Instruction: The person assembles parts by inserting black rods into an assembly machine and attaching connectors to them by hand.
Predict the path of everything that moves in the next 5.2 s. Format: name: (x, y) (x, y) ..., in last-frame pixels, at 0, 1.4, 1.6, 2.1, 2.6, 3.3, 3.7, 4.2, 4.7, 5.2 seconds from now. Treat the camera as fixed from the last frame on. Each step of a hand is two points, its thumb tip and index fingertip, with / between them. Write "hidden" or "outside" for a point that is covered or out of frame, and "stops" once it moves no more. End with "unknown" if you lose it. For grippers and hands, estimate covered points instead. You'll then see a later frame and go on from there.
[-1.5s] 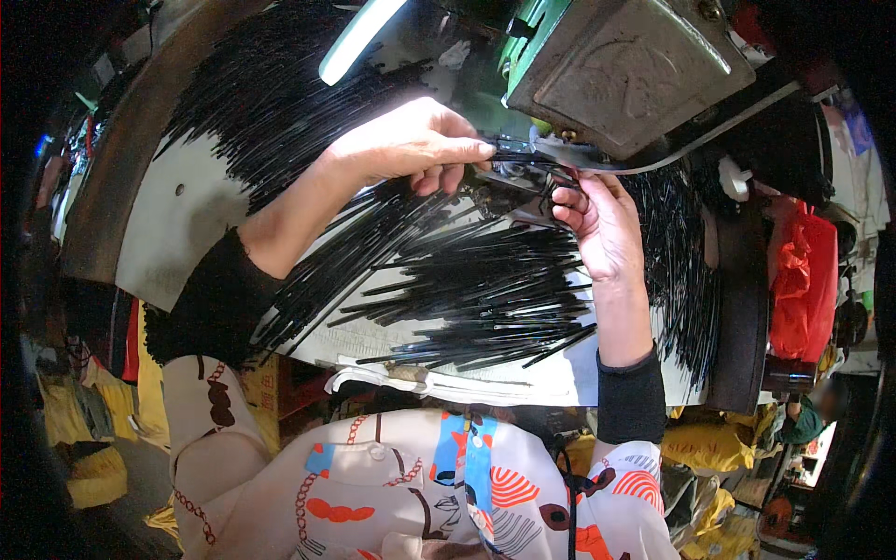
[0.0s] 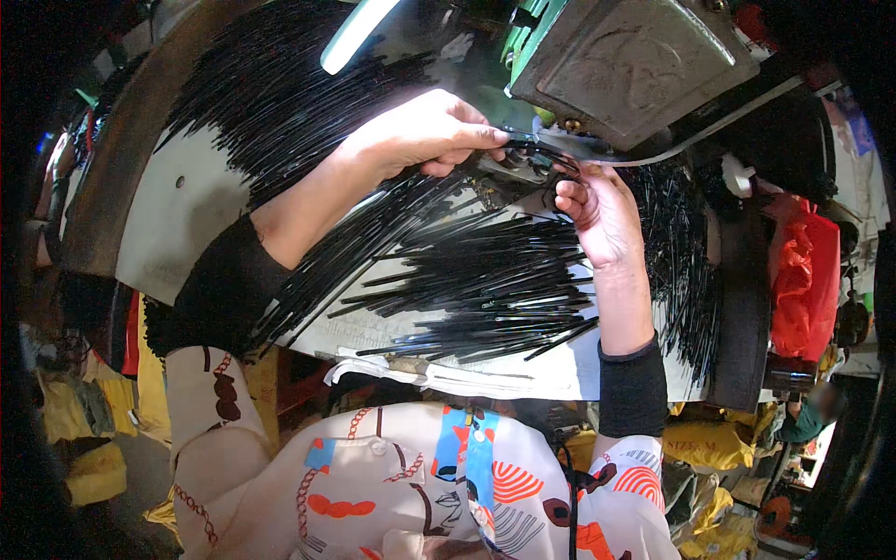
folding black umbrella rib assembly: (549, 153) (530, 240) (528, 242) (511, 254) (511, 255) (509, 255) (508, 255) (508, 253) (515, 249) (512, 247)
left hand: (511, 139)/(491, 160) (435, 166)/(423, 155) (434, 161)/(424, 149) (492, 145)/(488, 136) (498, 143)/(496, 138) (494, 142)/(500, 135) (494, 152)/(501, 139) (498, 149)/(503, 140) (520, 150)/(523, 139) (523, 148)/(526, 140)
right hand: (590, 163)/(575, 158) (521, 227)/(510, 199) (520, 228)/(508, 201) (507, 233)/(495, 212) (506, 233)/(493, 212) unknown

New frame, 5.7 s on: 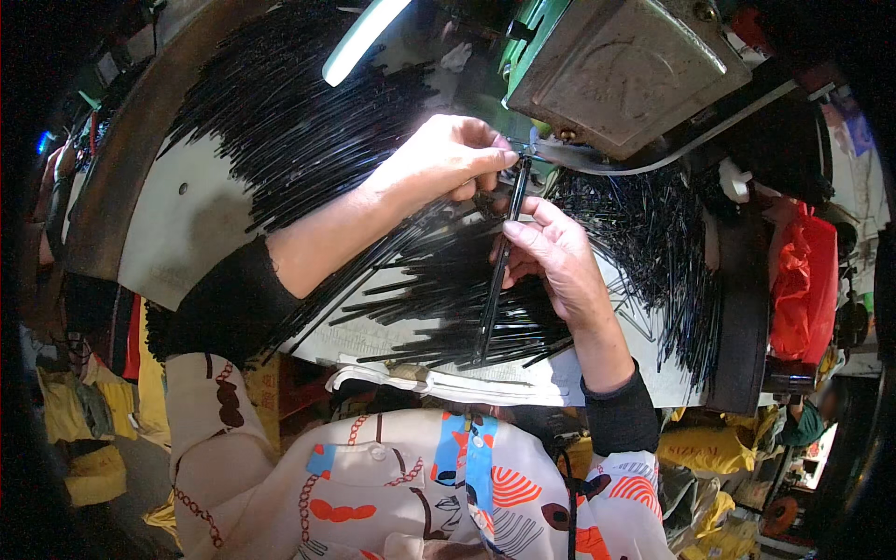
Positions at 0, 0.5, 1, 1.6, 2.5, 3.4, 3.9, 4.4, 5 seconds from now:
folding black umbrella rib assembly: (503, 258) (517, 261) (514, 261) (513, 262) (724, 275) hidden hidden hidden hidden
thin black rod: hidden (454, 226) (451, 259) (446, 261) hidden hidden hidden hidden hidden
folding black umbrella rib assembly: hidden hidden hidden hidden hidden hidden hidden (497, 202) (514, 166)
left hand: (516, 154)/(511, 156) (523, 160)/(508, 178) (525, 169)/(508, 191) (524, 163)/(504, 188) (491, 213)/(477, 201) (470, 208)/(465, 202) (475, 209)/(467, 203) (501, 198)/(500, 186) (513, 170)/(507, 171)
right hand: (511, 223)/(498, 209) (523, 210)/(517, 200) (522, 203)/(511, 194) (523, 196)/(511, 192) (717, 276)/(723, 266) (607, 228)/(609, 223) (586, 204)/(590, 194) (528, 214)/(523, 211) (526, 198)/(520, 202)

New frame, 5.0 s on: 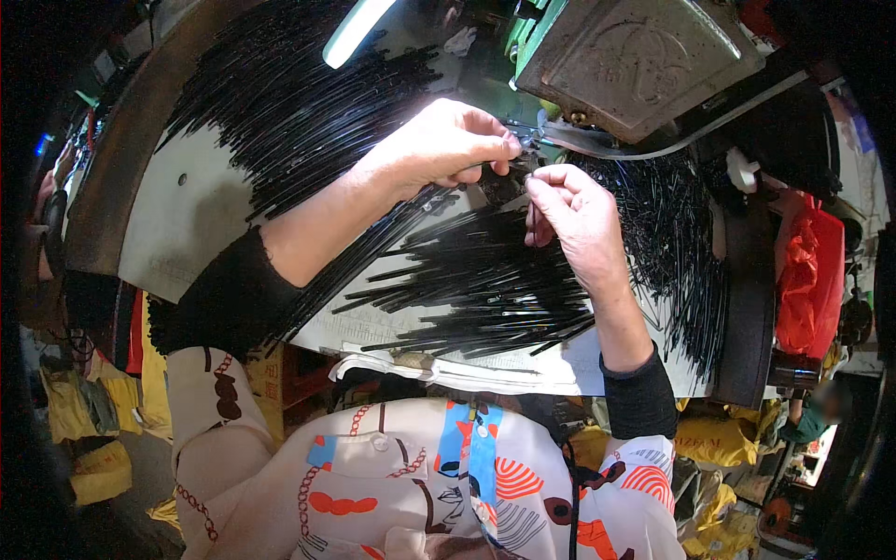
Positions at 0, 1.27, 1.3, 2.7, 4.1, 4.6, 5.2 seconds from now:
folding black umbrella rib assembly: (521, 151) (529, 144) (530, 142) (545, 155) (526, 201) (516, 195) (522, 191)
left hand: (520, 155)/(513, 156) (522, 144)/(510, 157) (524, 143)/(513, 156) (523, 149)/(517, 163) (467, 136)/(462, 120) (520, 148)/(516, 138) (533, 146)/(529, 135)
right hand: (533, 183)/(527, 188) (536, 163)/(529, 170) (537, 161)/(529, 168) (587, 158)/(577, 152) (540, 179)/(520, 179) (514, 190)/(497, 183) (525, 184)/(509, 180)

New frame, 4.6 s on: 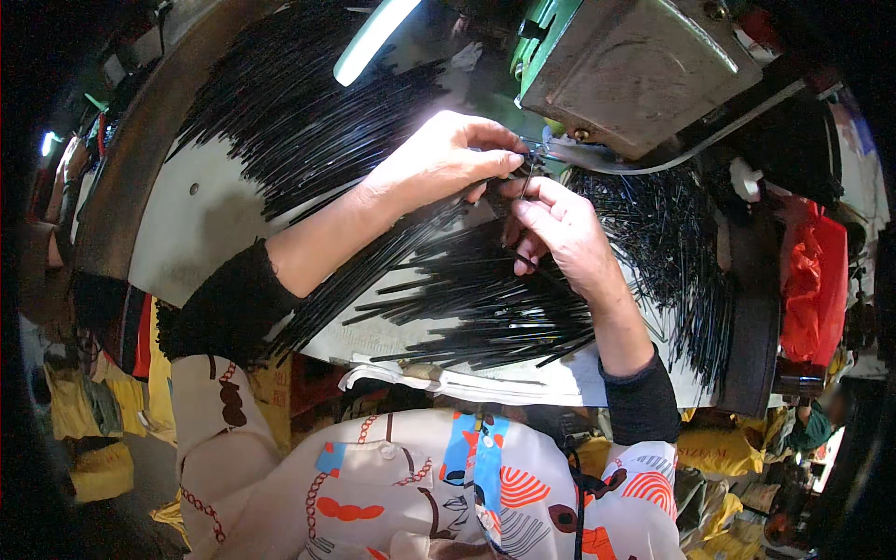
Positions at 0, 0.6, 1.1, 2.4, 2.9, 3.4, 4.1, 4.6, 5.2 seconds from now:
folding black umbrella rib assembly: (521, 210) (527, 206) (526, 209) (550, 178) (555, 158) (555, 159) (556, 162) (545, 187) (527, 209)
left hand: (524, 164)/(521, 154) (537, 162)/(533, 151) (527, 163)/(513, 175) (518, 181)/(491, 194) (512, 141)/(495, 163) (512, 142)/(500, 163) (520, 149)/(501, 167) (504, 165)/(486, 179) (515, 178)/(494, 200)
right hand: (519, 205)/(502, 199) (530, 199)/(515, 195) (527, 200)/(508, 196) (578, 179)/(559, 171) (603, 176)/(585, 170) (601, 175)/(586, 168) (598, 176)/(584, 170) (592, 172)/(585, 164) (537, 222)/(537, 208)

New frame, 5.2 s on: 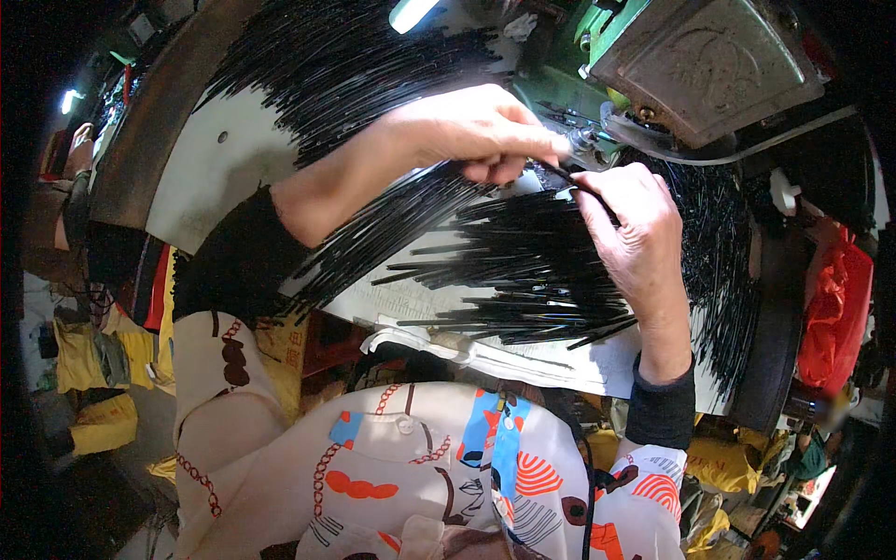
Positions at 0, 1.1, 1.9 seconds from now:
folding black umbrella rib assembly: (577, 185) (587, 194) (574, 234)
left hand: (569, 150)/(542, 171) (549, 117)/(546, 116) (558, 123)/(561, 119)
right hand: (586, 199)/(587, 185) (590, 205)/(587, 174) (570, 208)/(562, 185)

